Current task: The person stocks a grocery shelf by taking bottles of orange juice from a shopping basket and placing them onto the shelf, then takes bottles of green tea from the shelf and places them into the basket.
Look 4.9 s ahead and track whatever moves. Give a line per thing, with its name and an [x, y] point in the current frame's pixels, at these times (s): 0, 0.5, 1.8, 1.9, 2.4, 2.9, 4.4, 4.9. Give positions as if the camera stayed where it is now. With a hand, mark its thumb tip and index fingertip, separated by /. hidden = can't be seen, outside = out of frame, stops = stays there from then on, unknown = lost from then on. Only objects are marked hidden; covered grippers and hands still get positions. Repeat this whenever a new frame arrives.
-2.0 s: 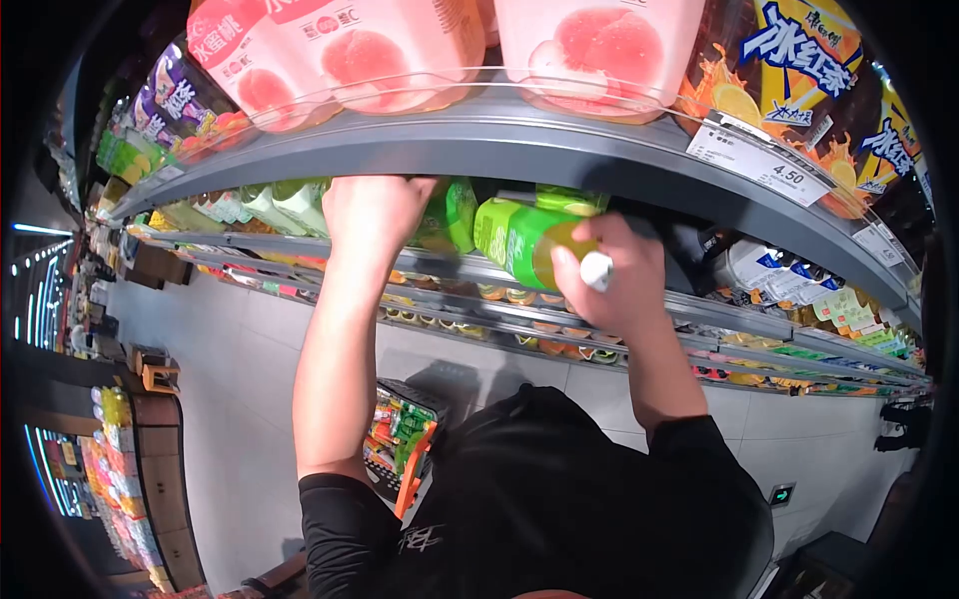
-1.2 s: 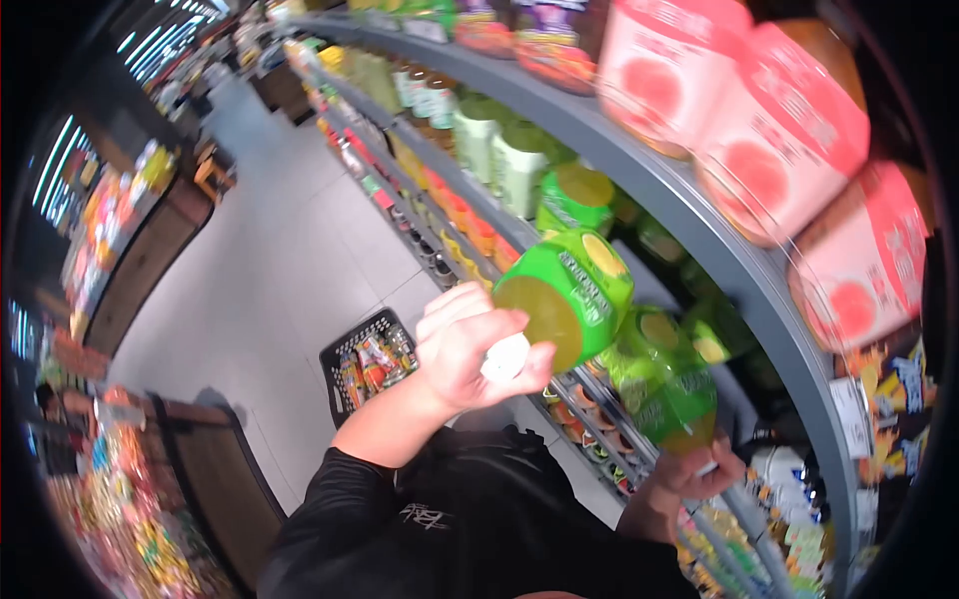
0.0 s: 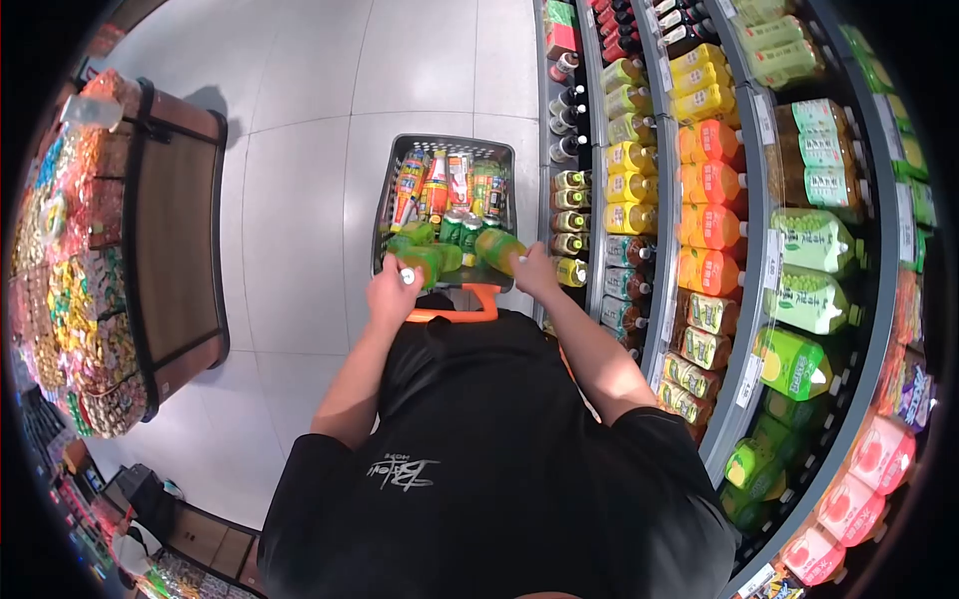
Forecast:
green tea bottle: [501, 250] [483, 266] [470, 261] stops
green tea bottle: [791, 364] [791, 364] [791, 364] [791, 364] [791, 364] [791, 364] [783, 373] [781, 383]
green tea bottle: [757, 469] [757, 469] [757, 469] [757, 469] [757, 469] [757, 469] [751, 487] [743, 495]
left hand: [420, 271]/[401, 270] [420, 283]/[402, 274] [416, 258]/[412, 261] [421, 260]/[416, 263] [423, 278]/[416, 279] [431, 285]/[420, 286] [821, 410]/[826, 386] [811, 413]/[812, 409]
right hand: [512, 254]/[530, 253] [493, 278]/[512, 262] [517, 339]/[522, 341] [504, 321]/[508, 321] [530, 338]/[532, 342] [548, 447]/[544, 451] [770, 494]/[777, 497] [746, 508]/[757, 510]

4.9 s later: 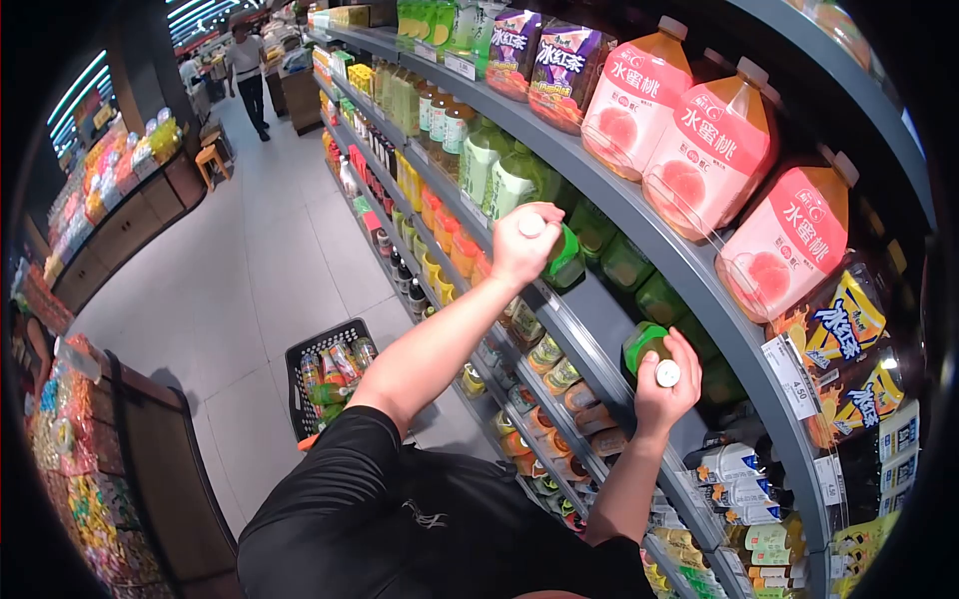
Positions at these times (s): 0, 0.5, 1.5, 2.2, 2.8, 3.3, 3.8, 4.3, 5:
green tea bottle: [554, 252] [402, 334] [316, 420] [323, 431] [330, 399] [331, 358] stops
green tea bottle: [652, 353] [568, 397] [362, 374] stops
left hand: [554, 222]/[555, 219] [344, 311]/[353, 301] [268, 408]/[277, 403] [282, 416]/[289, 414] [293, 392]/[300, 390] [334, 384]/[338, 388] [348, 405]/[351, 411] [348, 412]/[346, 414] [361, 418]/[356, 435]
right hand: [654, 354]/[670, 340] [574, 453]/[598, 417] [355, 338]/[357, 340] [366, 350]/[370, 358] [372, 382]/[380, 386] [424, 425]/[432, 430] [400, 394]/[407, 398] [521, 460]/[527, 457] [506, 451]/[508, 455]

